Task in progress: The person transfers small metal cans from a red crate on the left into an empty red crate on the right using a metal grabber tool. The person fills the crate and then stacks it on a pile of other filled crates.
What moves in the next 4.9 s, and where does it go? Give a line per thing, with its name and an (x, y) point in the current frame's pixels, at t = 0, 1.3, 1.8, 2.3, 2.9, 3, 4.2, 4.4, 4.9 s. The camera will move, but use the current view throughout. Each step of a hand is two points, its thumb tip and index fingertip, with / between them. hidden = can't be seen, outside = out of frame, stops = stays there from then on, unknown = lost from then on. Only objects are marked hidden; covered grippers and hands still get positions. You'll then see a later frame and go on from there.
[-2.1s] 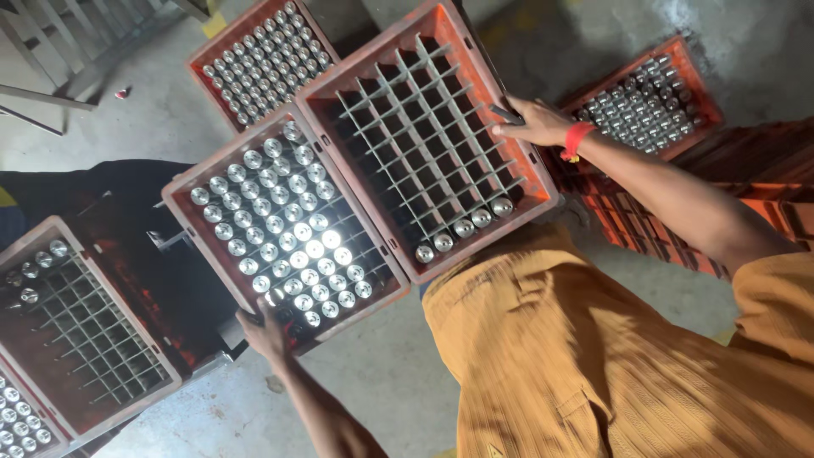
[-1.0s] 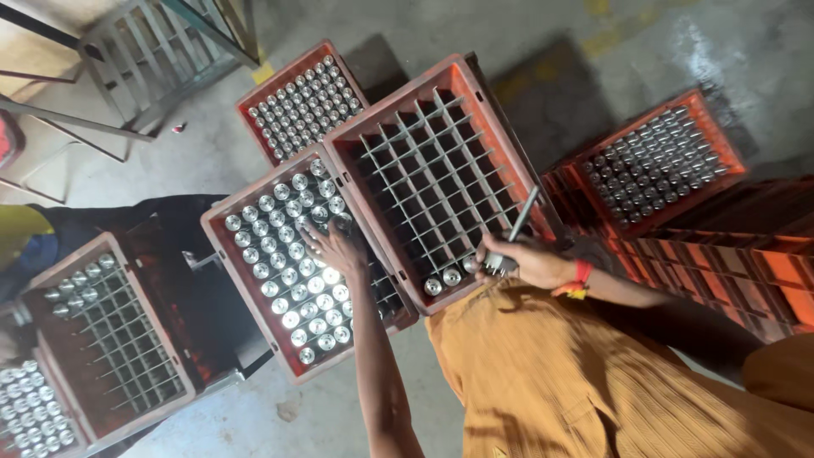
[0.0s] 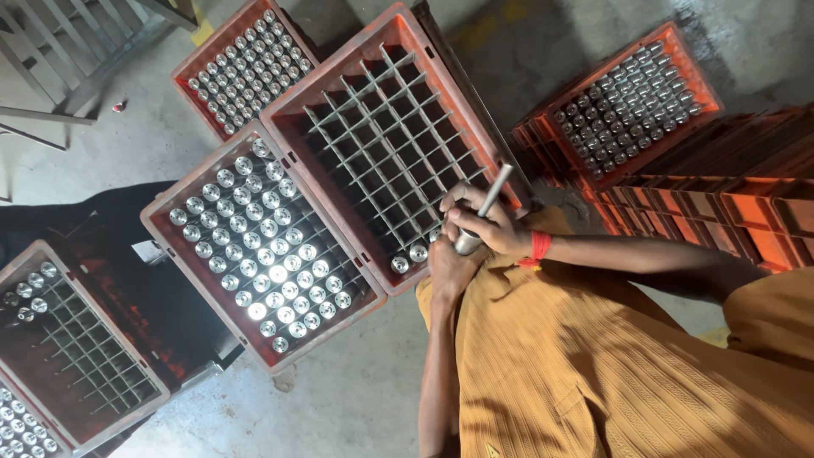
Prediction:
metal rod-handled tool: (486, 207) (523, 176) (472, 198) (454, 217) (520, 178) (522, 182) (453, 208) (447, 223) (506, 160)
small silver can: (460, 248) hidden (492, 206) stops
small silver can: (286, 187) (285, 191) (364, 245) (442, 258) (386, 253) stops
small silver can: (273, 170) (273, 170) (273, 170) (273, 170) (273, 170) (273, 170) (413, 258) (437, 264) (405, 241)
left hand: (487, 243)/(467, 237) (298, 179)/(280, 179) (391, 235)/(384, 241) (469, 255)/(457, 244) (386, 265)/(382, 246) (375, 261)/(372, 250) (431, 256)/(421, 246) (459, 264)/(444, 252) (420, 253)/(399, 233)
right hand: (452, 215)/(447, 212) (496, 174)/(485, 185) (443, 210)/(438, 205) (427, 231)/(420, 228) (489, 184)/(486, 178) (491, 189)/(487, 181) (423, 221)/(417, 213) (417, 232)/(413, 228) (473, 166)/(471, 160)

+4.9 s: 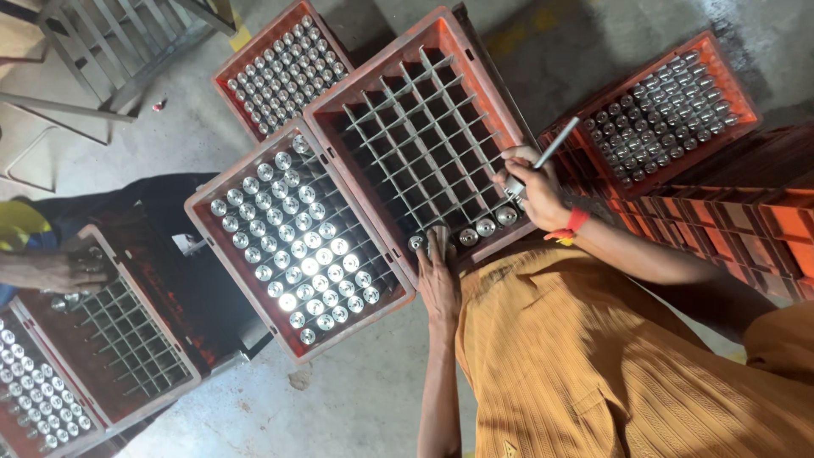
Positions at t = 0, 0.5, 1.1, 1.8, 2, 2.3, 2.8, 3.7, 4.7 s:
metal rod-handled tool: (542, 158) (559, 192) (571, 213) (483, 221) (488, 196) (530, 166) (545, 191) (499, 210) (554, 188)
small silver can: (300, 144) (300, 144) (286, 165) (469, 256) (472, 251) (454, 221) stops
small silver can: (371, 294) (371, 294) (371, 294) (371, 294) (371, 294) (371, 294) (358, 282) (478, 248) (471, 212)
left hand: (452, 248)/(433, 228) (333, 185)/(306, 176) (300, 161)/(272, 160) (492, 256)/(475, 238) (498, 253)/(482, 239) (459, 246)/(454, 223) (370, 288)/(348, 279) (499, 250)/(480, 236) (480, 234)/(470, 215)
right hand: (508, 163)/(507, 158) (529, 194)/(526, 188) (541, 212)/(537, 204) (452, 230)/(447, 227) (463, 207)/(457, 203) (501, 173)/(497, 168) (515, 196)/(513, 190) (471, 211)/(467, 207) (522, 189)/(519, 184)

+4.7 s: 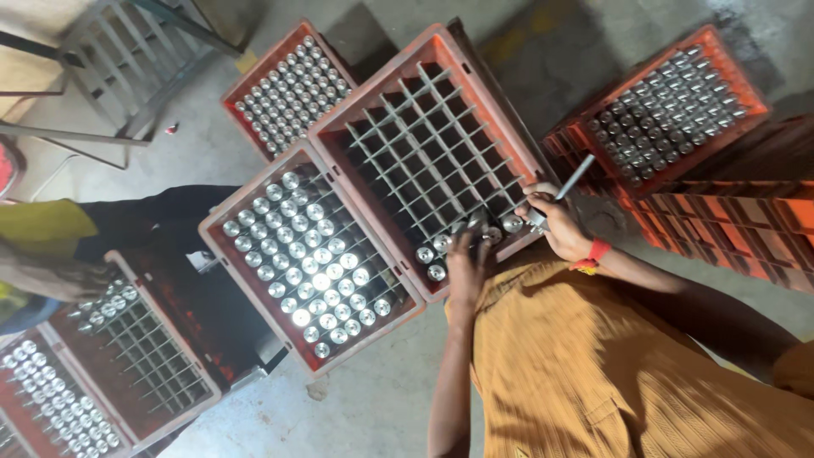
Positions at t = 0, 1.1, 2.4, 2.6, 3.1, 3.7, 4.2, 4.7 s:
metal rod-handled tool: (561, 192) (554, 216) (588, 174) (586, 188) (553, 205) (528, 216) (620, 131) (594, 183)
small silver can: (382, 307) (352, 320) (501, 203) stops
small silver can: hidden hidden hidden (360, 281) (353, 300) (508, 253) (519, 191) (520, 190)
left hand: (488, 242)/(478, 224) (343, 326)/(339, 309) (469, 252)/(466, 228) (385, 272)/(364, 267) (357, 305)/(349, 290) (530, 254)/(512, 240) (528, 233)/(526, 200) (363, 265)/(339, 264)
right hand: (529, 195)/(526, 190) (524, 224)/(519, 221) (554, 178)/(550, 170) (553, 192)/(549, 185) (522, 212)/(517, 205) (495, 223)/(487, 221) (585, 143)/(580, 137) (559, 192)/(556, 186)

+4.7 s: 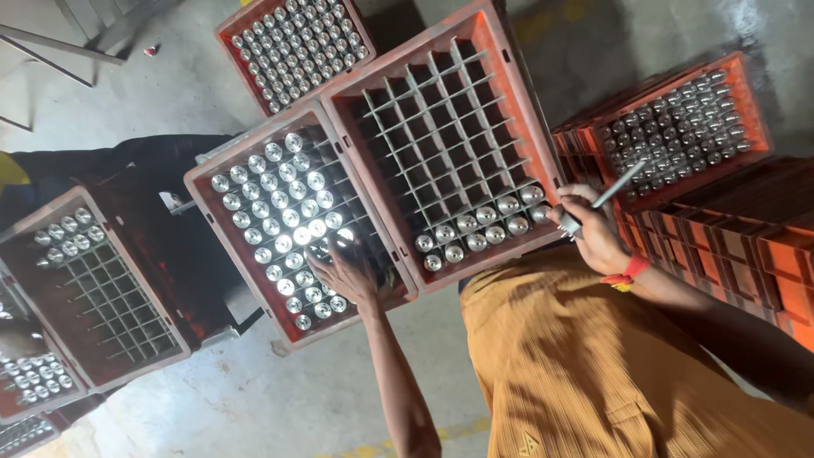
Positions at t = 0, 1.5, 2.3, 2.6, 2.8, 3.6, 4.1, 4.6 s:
metal rod-handled tool: (602, 198) (587, 169) (573, 208) (540, 211) (519, 202) (553, 176) (557, 197) (539, 206)
small silver can: (345, 239) (425, 231) (418, 225) stops
small silver can: hidden hidden (329, 240) (384, 243) (482, 250) (432, 219) (438, 216) (438, 216)
small silver can: hidden hidden hidden hidden hidden (324, 200) (322, 197) (391, 232)
left hand: (355, 241)/(330, 237) (435, 246)/(414, 221) (343, 229)/(318, 228) (417, 229)/(407, 240) (492, 250)/(480, 236) (427, 235)/(428, 211) (335, 186)/(308, 181) (419, 218)/(412, 221)
right hand: (566, 201)/(564, 194) (546, 171)/(547, 164) (540, 210)/(537, 204) (510, 216)/(506, 211) (487, 207)/(485, 198) (520, 179)/(518, 173) (524, 200)/(523, 194) (510, 215)/(505, 209)

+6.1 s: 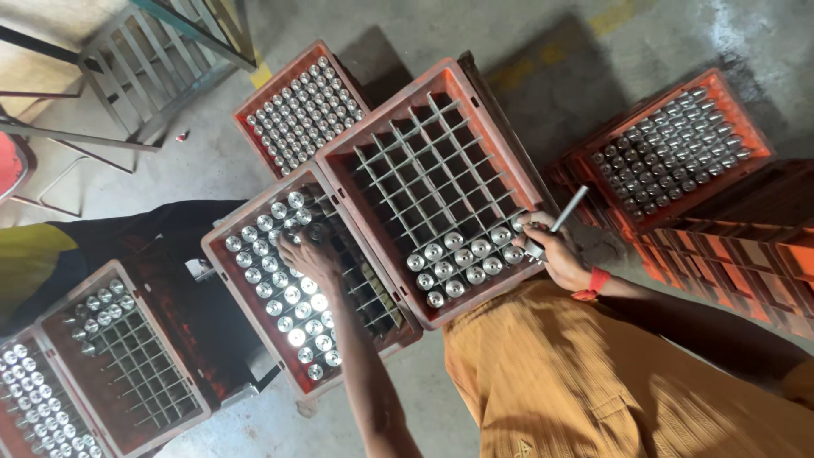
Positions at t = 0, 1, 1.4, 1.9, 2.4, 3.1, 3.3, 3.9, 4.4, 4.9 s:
metal rod-handled tool: (557, 223) (502, 222) (522, 203) (573, 207) (566, 225) (560, 226) (568, 239) (508, 224) (559, 194) (574, 202)
small silver can: (309, 233) (479, 269) (482, 262) (470, 229) stops
small silver can: hidden hidden hidden hidden (308, 221) (303, 213) (294, 232) (480, 275) (494, 248) (491, 217)
left hand: (322, 220)/(306, 223) (485, 272)/(474, 257) (503, 267)/(478, 252) (378, 243)/(373, 236) (306, 212)/(289, 213) (289, 193)/(257, 216) (301, 216)/(270, 229) (489, 275)/(477, 262) (509, 259)/(489, 240) (382, 231)/(385, 231)
right hand: (529, 227)/(524, 221) (475, 229)/(471, 222) (495, 208)/(491, 203) (542, 211)/(539, 205) (537, 232)/(533, 226) (535, 218)/(527, 239) (545, 238)/(534, 249) (479, 234)/(474, 225) (527, 195)/(523, 189) (588, 171)/(575, 179)

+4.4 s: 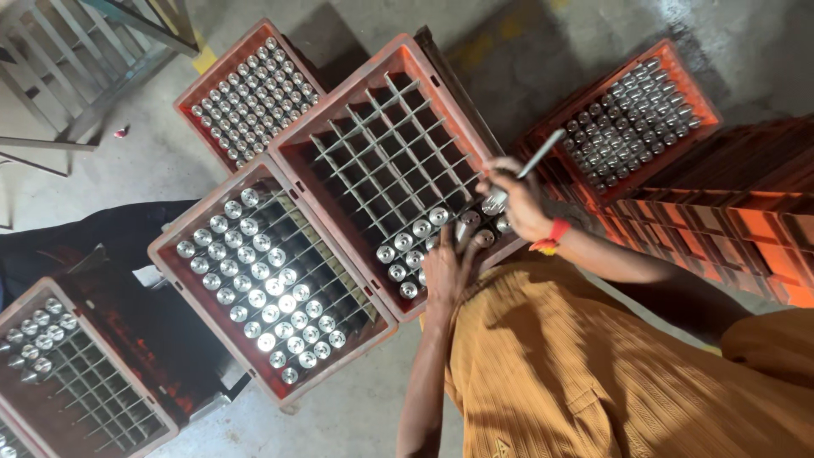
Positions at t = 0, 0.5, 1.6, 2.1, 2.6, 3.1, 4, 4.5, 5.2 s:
metal rod-handled tool: (524, 172) (539, 179) (487, 203) (489, 206) (561, 168) (542, 194) (477, 212) (508, 168) (533, 191)
small silver can: (463, 232) (457, 201) stops
small silver can: (249, 197) (249, 197) (419, 249) (469, 257) (478, 185) stops
small silver can: hidden hidden (337, 338) (337, 338) (337, 338) (340, 331) (459, 262) (422, 248) (379, 230)
left hand: (479, 241)/(458, 223) (347, 222)/(349, 222) (433, 242)/(425, 247) (489, 262)/(472, 250) (454, 222)/(455, 209) (351, 324)/(322, 329) (474, 269)/(457, 254) (434, 255)/(412, 240) (347, 319)/(317, 322)
right hand: (492, 175)/(488, 169) (550, 147)/(538, 156) (456, 213)/(450, 207) (461, 215)/(454, 211) (528, 166)/(526, 161) (510, 203)/(505, 198) (449, 223)/(444, 218) (476, 174)/(470, 169) (500, 200)/(496, 194)

